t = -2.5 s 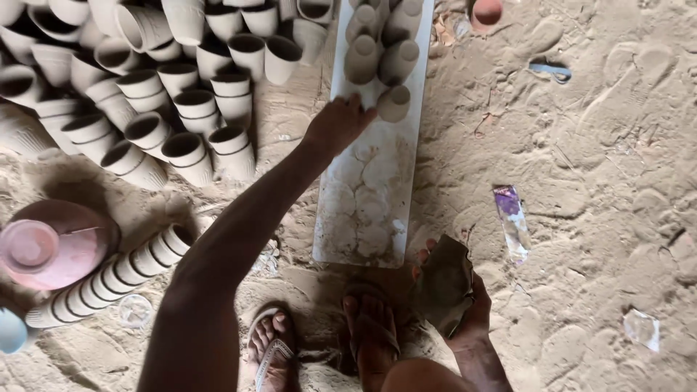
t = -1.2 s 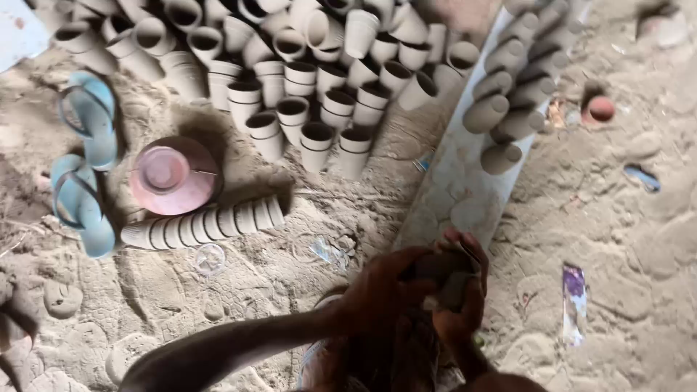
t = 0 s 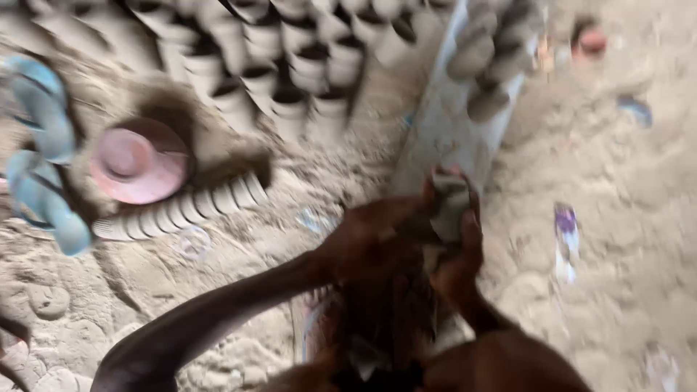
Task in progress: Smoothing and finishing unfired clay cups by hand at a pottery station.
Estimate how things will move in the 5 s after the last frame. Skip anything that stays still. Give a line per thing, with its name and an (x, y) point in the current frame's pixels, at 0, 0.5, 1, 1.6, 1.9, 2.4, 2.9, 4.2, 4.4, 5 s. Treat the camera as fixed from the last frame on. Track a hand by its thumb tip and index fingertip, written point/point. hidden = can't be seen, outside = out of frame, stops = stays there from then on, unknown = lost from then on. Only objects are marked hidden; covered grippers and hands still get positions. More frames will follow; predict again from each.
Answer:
olive-grey smoothing cloth: (450, 212) (429, 240) (446, 247) (473, 273) (469, 283) (501, 290) (486, 239) (488, 261) (460, 293) (464, 260)
unfired ribbed clay cup: (419, 221) (437, 225) (376, 206) (273, 179) (314, 190) stops
unfired ribbed clay cup: (488, 103) (488, 103) (488, 103) (488, 103) (488, 103) (502, 160) (490, 226) (467, 244) (458, 261) (403, 229)
left hand: (415, 256)/(428, 215) (390, 259)/(422, 250) (369, 254)/(367, 194) (289, 206)/(284, 182) (373, 187)/(381, 160) (498, 166)/(509, 141) (476, 263)/(475, 219) (457, 285)/(471, 246) (454, 284)/(459, 241) (392, 263)/(395, 214)
right hand: (471, 217)/(452, 177) (448, 220)/(417, 197) (481, 227)/(443, 196) (506, 258)/(477, 230) (506, 270)/(475, 239) (534, 271)/(504, 248) (517, 238)/(492, 204) (507, 271)/(500, 225) (490, 298)/(497, 253) (495, 237)/(462, 212)

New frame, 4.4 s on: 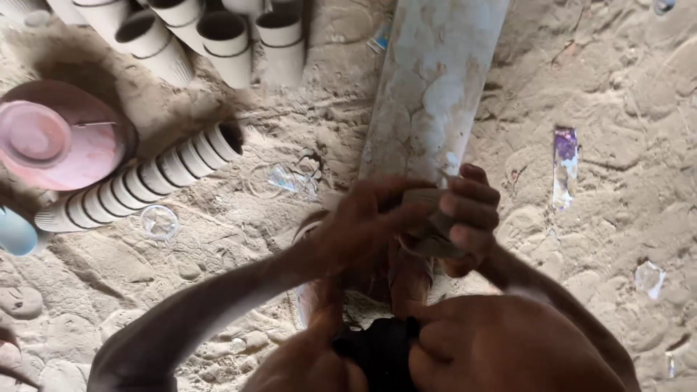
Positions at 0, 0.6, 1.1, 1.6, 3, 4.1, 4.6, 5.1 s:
olive-grey smoothing cloth: (433, 231) (440, 181) (457, 200) (456, 208) (447, 160) (447, 189) (428, 172) (448, 204)
unfired ribbed clay cup: (419, 207) (352, 168) (256, 100) (280, 6) (300, 42) stops
unfired ribbed clay cup: hidden hidden hidden hidden (437, 165) (402, 189) (402, 190) (407, 198)
left hand: (426, 220)/(428, 167) (356, 203)/(344, 146) (276, 129)/(256, 116) (291, 25)/outside (443, 195)/(442, 152) (415, 215)/(407, 164) (391, 199)/(418, 185) (411, 223)/(416, 176)
right hand: (469, 230)/(474, 177) (475, 148)/(435, 122) (496, 179)/(458, 147) (498, 191)/(457, 157) (471, 150)/(428, 123) (477, 181)/(454, 139) (446, 157)/(410, 130) (476, 221)/(464, 167)

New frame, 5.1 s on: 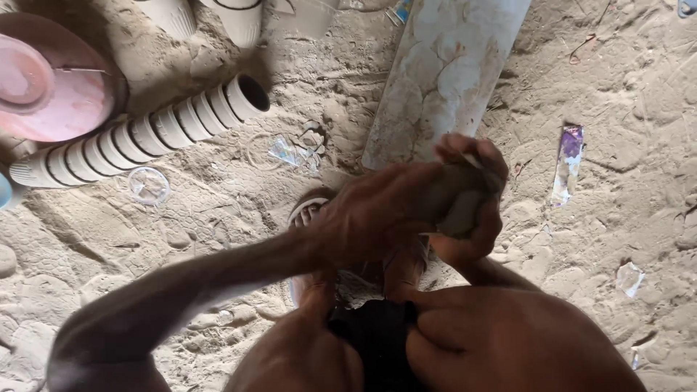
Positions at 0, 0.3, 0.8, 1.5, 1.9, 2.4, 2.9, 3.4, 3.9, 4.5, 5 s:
olive-grey smoothing cloth: (466, 201) (469, 180) (441, 172) (420, 188) (408, 191) (414, 191) (465, 230) (463, 201) (491, 171) (478, 185) (510, 182)
unfired ribbed clay cup: (436, 192) (436, 182) (421, 186) (308, 174) (105, 211) (76, 208) stops
unfired ribbed clay cup: hidden hidden hidden hidden hidden hidden hidden (456, 69) (469, 171) (449, 177) (473, 176)
left hand: (425, 218)/(434, 171) (419, 206)/(447, 187) (398, 197)/(433, 193) (320, 204)/(306, 141) (117, 218)/(118, 202) (212, 153)/(201, 128) outside (458, 95)/(460, 57) (470, 200)/(482, 146) (446, 198)/(449, 161) (452, 215)/(464, 152)
right hand: (493, 221)/(488, 166) (491, 170)/(464, 126) (472, 153)/(438, 118) (449, 166)/(411, 137) (437, 161)/(405, 131) (447, 165)/(406, 143) (508, 199)/(472, 172) (504, 179)/(468, 154) (526, 153)/(478, 118) (506, 191)/(496, 131) (546, 188)/(535, 123)

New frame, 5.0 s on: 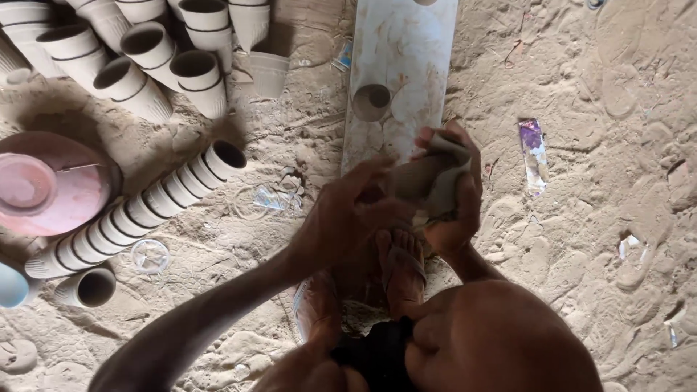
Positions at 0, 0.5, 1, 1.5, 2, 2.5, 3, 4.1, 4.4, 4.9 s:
olive-grey smoothing cloth: (446, 180) (418, 178) (454, 200) (437, 200) (408, 176) (409, 188) (416, 184) (451, 175) (444, 179) (435, 190)
unfired ribbed clay cup: (414, 182) (399, 193) (425, 193) (405, 188) (340, 180) (271, 227) (89, 291) (112, 289) stops
unfired ribbed clay cup: (371, 102) (371, 102) (371, 102) (371, 102) (371, 102) (371, 102) (371, 102) (436, 190) (428, 188) (425, 200)
left hand: (406, 220)/(401, 164) (388, 226)/(413, 199) (407, 215)/(410, 167) (400, 215)/(399, 171) (343, 210)/(346, 196) (300, 243)/(275, 201) (92, 299)/(101, 286) (430, 203)/(422, 159) (426, 206)/(420, 159) (398, 213)/(415, 196)
right hand: (474, 177)/(453, 125) (440, 158)/(403, 132) (481, 197)/(455, 148) (464, 201)/(445, 146) (429, 145)/(388, 126) (429, 159)/(397, 137) (430, 156)/(406, 147) (472, 154)/(429, 142) (463, 159)/(435, 135) (457, 174)/(429, 152)

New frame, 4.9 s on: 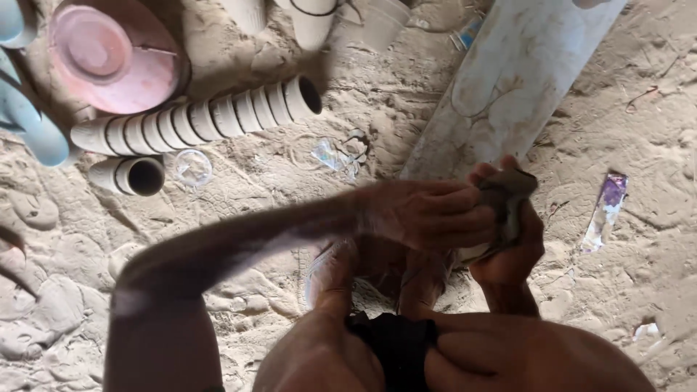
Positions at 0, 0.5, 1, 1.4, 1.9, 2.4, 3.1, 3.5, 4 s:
olive-grey smoothing cloth: (505, 209) (494, 210) (477, 205) (481, 207) (482, 219) (485, 206) (482, 199) (463, 203) (459, 197)
unfired ribbed clay cup: (485, 212) (465, 207) (447, 205) (451, 211) (458, 203) (461, 207) (453, 199) (381, 176) (295, 154)
left hand: (459, 219)/(493, 211) (452, 229)/(473, 180) (309, 125)/(292, 100) (262, 108)/(270, 94) (453, 219)/(456, 200) (454, 236)/(475, 184) (416, 220)/(440, 196) (367, 216)/(374, 151) (314, 184)/(286, 107)
right hand: (540, 203)/(516, 166) (530, 214)/(522, 157) (498, 188)/(477, 158) (502, 193)/(480, 163) (511, 221)/(500, 170) (516, 195)/(490, 150) (514, 178)/(473, 145) (500, 179)/(469, 144) (496, 173)/(466, 144)

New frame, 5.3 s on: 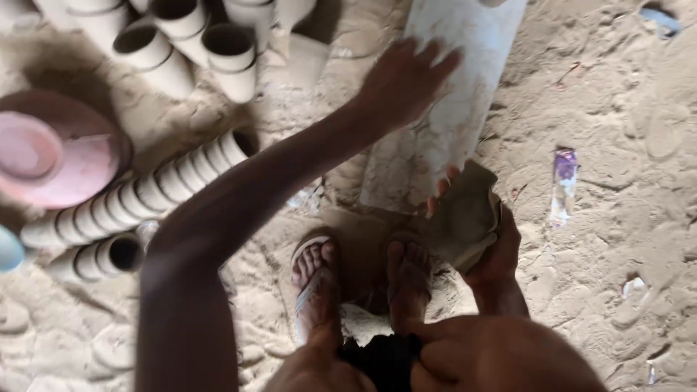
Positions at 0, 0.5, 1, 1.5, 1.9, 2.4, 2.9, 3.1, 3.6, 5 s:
olive-grey smoothing cloth: (463, 218) (481, 229) (463, 210) (461, 180) (466, 198) (441, 182) (438, 204) (429, 189) (477, 227) (448, 196)
unfired ribbed clay cup: hidden outside (418, 57) (468, 200) (429, 223) (424, 220) (435, 291) (421, 252) (496, 347) (431, 248)
left hand: (435, 86)/(459, 48) (465, 39)/(501, 10) (407, 65)/(412, 44) (433, 216)/(436, 169) (435, 219)/(430, 168) (393, 232)/(422, 203) (404, 239)/(417, 187) (392, 206)/(421, 199) (433, 224)/(447, 180) (408, 229)/(436, 198)
right hand: (505, 199)/(468, 167) (517, 211)/(494, 185) (502, 185)/(472, 159) (495, 164)/(455, 124) (493, 206)/(480, 144) (468, 182)/(443, 138) (473, 191)/(447, 139) (451, 167)/(412, 137) (491, 247)/(496, 194) (472, 178)/(443, 127)

